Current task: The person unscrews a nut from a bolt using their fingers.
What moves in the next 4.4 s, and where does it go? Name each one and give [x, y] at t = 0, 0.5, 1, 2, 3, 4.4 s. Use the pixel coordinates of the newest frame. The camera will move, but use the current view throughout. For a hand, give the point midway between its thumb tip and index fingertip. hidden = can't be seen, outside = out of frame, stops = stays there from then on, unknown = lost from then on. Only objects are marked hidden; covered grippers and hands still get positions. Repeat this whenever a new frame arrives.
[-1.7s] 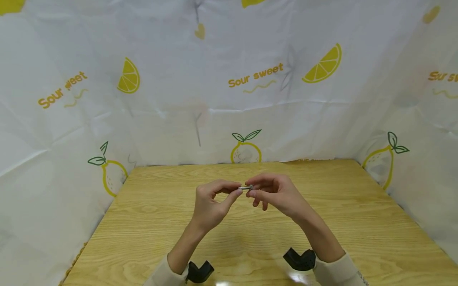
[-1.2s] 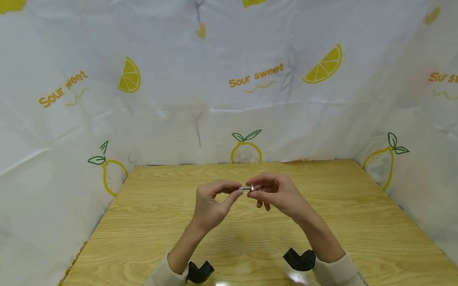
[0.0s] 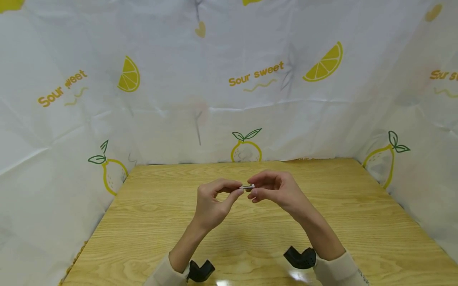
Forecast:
small silver bolt: [245, 188] [246, 188] [244, 186] [245, 187] [246, 184] [234, 194]
small silver hex nut: [253, 187] [254, 187] [252, 186] [253, 185] [256, 184] [261, 179]
left hand: [248, 190] [248, 190] [248, 190] [248, 190] [247, 188] [238, 195]
right hand: [256, 188] [257, 188] [256, 188] [257, 186] [261, 184] [265, 181]

